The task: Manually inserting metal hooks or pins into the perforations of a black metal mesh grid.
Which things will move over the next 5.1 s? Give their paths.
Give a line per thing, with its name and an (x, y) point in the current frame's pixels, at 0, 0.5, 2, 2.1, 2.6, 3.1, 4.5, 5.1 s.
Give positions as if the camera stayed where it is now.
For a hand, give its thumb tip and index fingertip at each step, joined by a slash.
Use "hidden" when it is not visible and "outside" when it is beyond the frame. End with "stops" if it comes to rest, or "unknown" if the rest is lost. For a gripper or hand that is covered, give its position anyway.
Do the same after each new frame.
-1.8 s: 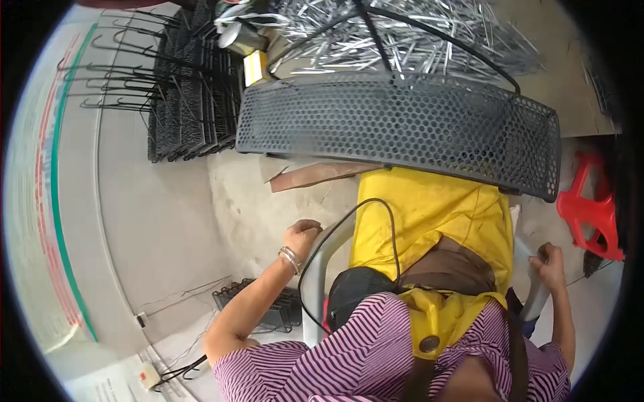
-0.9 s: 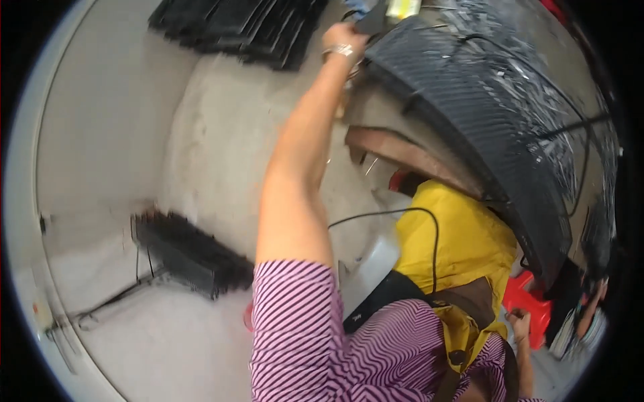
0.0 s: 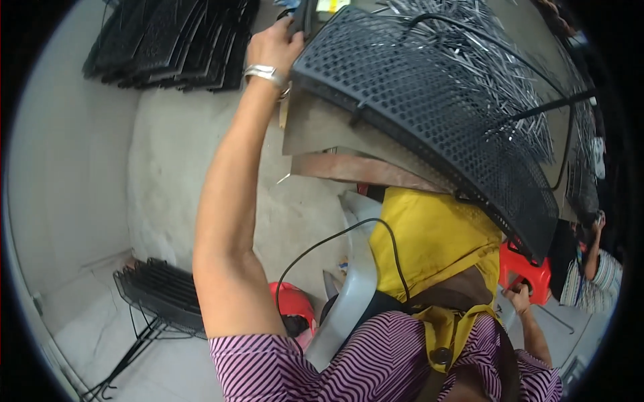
gray perforated sheet: (300, 18) (234, 80) (263, 283) (288, 310) (445, 175) (571, 210) (515, 269) (517, 296)
left hand: (298, 34)/(290, 21) (199, 86)/(194, 88) unknown
right hand: (504, 292)/(508, 292) (496, 296)/(502, 292) (286, 296)/(275, 287) (281, 285)/(279, 277) (407, 254)/(394, 240) (546, 280)/(549, 255) (520, 289)/(517, 271) (522, 309)/(521, 297)

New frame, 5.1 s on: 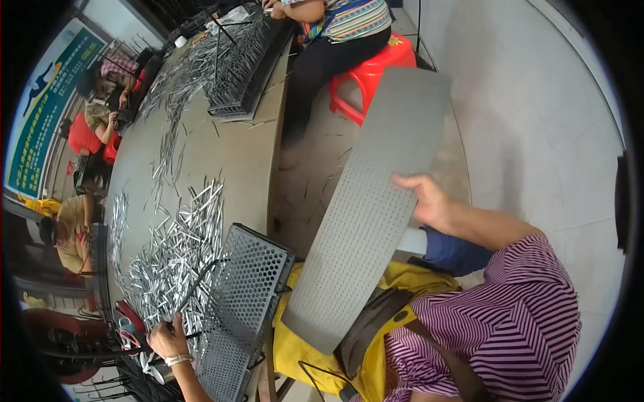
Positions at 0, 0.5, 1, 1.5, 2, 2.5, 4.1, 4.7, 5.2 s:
black metal mesh rack with hanging hook: (240, 312) (244, 310) (253, 315) (248, 310) (252, 310) (253, 308) (253, 311) (248, 330) (248, 330)
gray perforated sheet: (370, 206) (384, 152) (355, 185) (322, 212) (305, 204) (303, 192) (313, 181) (313, 168) (311, 169)
left hand: (175, 312)/(168, 332) (174, 307)/(167, 328) (186, 313)/(172, 332) (186, 307)/(172, 326) (184, 302)/(172, 323) (186, 302)/(174, 324) (194, 299)/(187, 321) (263, 389)/(269, 387) (255, 391)/(261, 377)
right hand: (395, 173)/(382, 170) (434, 98)/(427, 97) (397, 130)/(391, 129) (354, 164)/(348, 165) (316, 193)/(310, 200) (312, 194)/(306, 202) (333, 190)/(337, 187) (320, 157)/(323, 160) (312, 161)/(314, 167)

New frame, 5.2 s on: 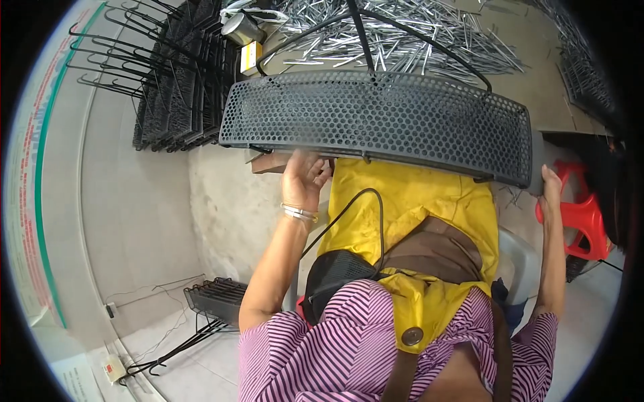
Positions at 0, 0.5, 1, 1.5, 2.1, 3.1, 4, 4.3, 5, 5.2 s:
black metal mesh rack with hanging hook: (377, 119) (375, 119) (376, 119) (379, 118) (386, 121) (421, 127) (437, 132) (433, 134) (449, 158) (446, 160)
left hand: (294, 150)/(309, 149) (294, 143)/(310, 144) (265, 142)/(282, 143) (220, 126)/(230, 130) (240, 147)/(247, 156) (250, 135)/(266, 133) (269, 61)/(260, 47) (383, 42)/(384, 15) (397, 68)/(407, 27) (390, 55)/(402, 23)
right hand: (544, 165)/(538, 166) (542, 163)/(539, 161) (528, 160)/(524, 157) (528, 147)/(516, 142) (544, 120)/(529, 117) (555, 126)/(542, 137) (561, 152)/(561, 156) (555, 171)/(558, 165) (562, 171)/(569, 167) (562, 170)/(568, 165)

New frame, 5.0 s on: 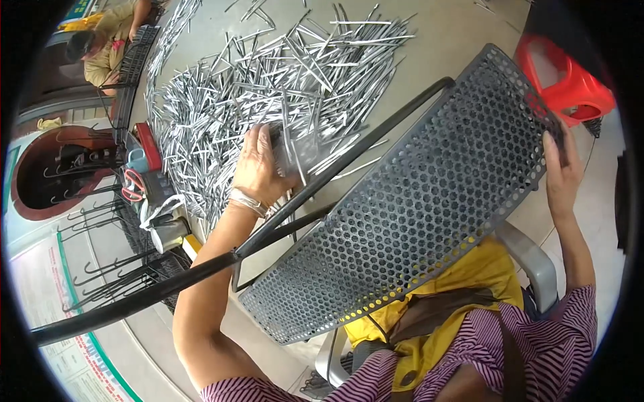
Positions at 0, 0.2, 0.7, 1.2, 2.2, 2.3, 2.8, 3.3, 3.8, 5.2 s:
black metal mesh rack with hanging hook: (408, 216) (406, 219) (397, 216) (358, 258) stops
bundle of silver metal pins: (277, 141) (266, 143) (252, 147) (175, 158) (204, 165) (204, 161) (219, 150) (235, 133) (223, 145) (167, 246)
left hand: (293, 179)/(261, 126) (276, 169)/(254, 126) (257, 163)/(245, 143) (196, 153)/(191, 154) (171, 161)/(175, 156) (177, 145)/(179, 143) (181, 157)/(182, 160) (200, 127)/(204, 126) (193, 132)/(193, 131) (131, 252)/(132, 248)
right hand: (546, 137)/(550, 115) (545, 134)/(548, 113) (537, 109)/(537, 90) (432, 69)/(424, 18) (242, 200)/(223, 156) (235, 193)/(233, 169) (280, 107)/(280, 91) (205, 86)/(213, 83) (216, 135)/(210, 122) (307, 303)/(301, 270)

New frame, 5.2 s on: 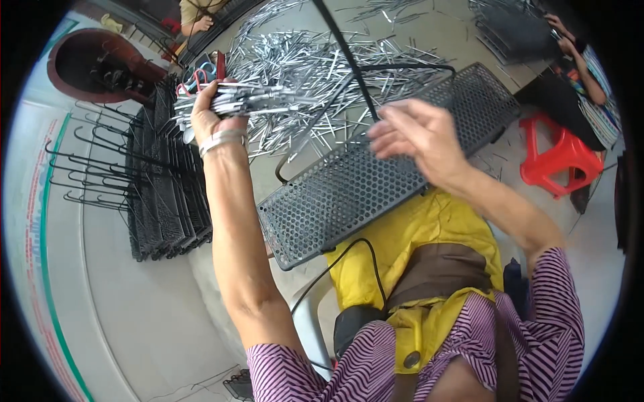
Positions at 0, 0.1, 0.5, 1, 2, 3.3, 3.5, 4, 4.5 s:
bundle of silver metal pins: (241, 100) (253, 112) (345, 208) (340, 243) (282, 279) (314, 262) (314, 264) (263, 289) (274, 277)
single silver metal pin: hidden hidden hidden hidden (381, 129) (246, 195) (239, 202) (251, 212) hidden
left hand: (212, 83)/(208, 86) (226, 91)/(227, 90) (345, 192)/(347, 187) (346, 236)/(347, 227) (281, 273)/(270, 255) (339, 278)/(322, 242) (339, 278)/(323, 243) (267, 289)/(260, 270) (273, 267)/(275, 257)
right hand: (391, 109)/(378, 112) (385, 111)/(366, 122) (393, 193)/(376, 202) (388, 240)/(367, 264) (403, 146)/(395, 136) (255, 190)/(242, 173) (252, 196)/(237, 185) (262, 208)/(251, 204) (407, 90)/(407, 85)

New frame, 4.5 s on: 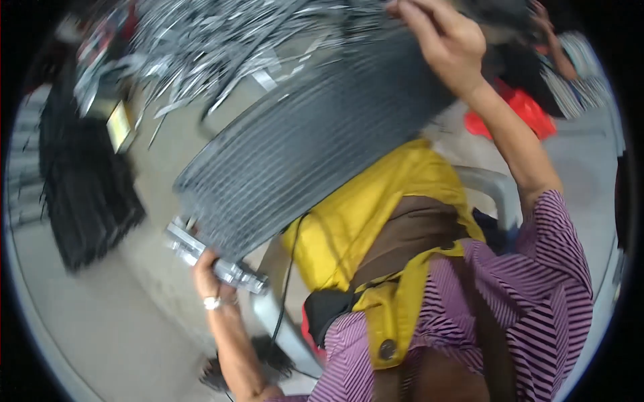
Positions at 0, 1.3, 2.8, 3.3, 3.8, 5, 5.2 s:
black metal mesh rack with hanging hook: (322, 136) (350, 127) (312, 141) stops
bundle of silver metal pins: (216, 259) (187, 228) (277, 228) (289, 218) stops
single silver metal pin: hidden hidden (285, 161) (159, 155) (169, 166) (176, 166) (176, 166)
small bunch of silver metal pins: hidden hidden hidden hidden hidden (204, 113) (183, 119)
left hand: (213, 248)/(211, 233) (200, 229)/(196, 216) (315, 243)/(307, 218) (333, 242)/(302, 190) stops
right hand: (413, 13)/(413, 7) (477, 55)/(470, 47) (281, 95)/(283, 106) (155, 121)/(163, 114) (175, 146)/(169, 151) (200, 79)/(201, 84) (174, 105)/(174, 100)

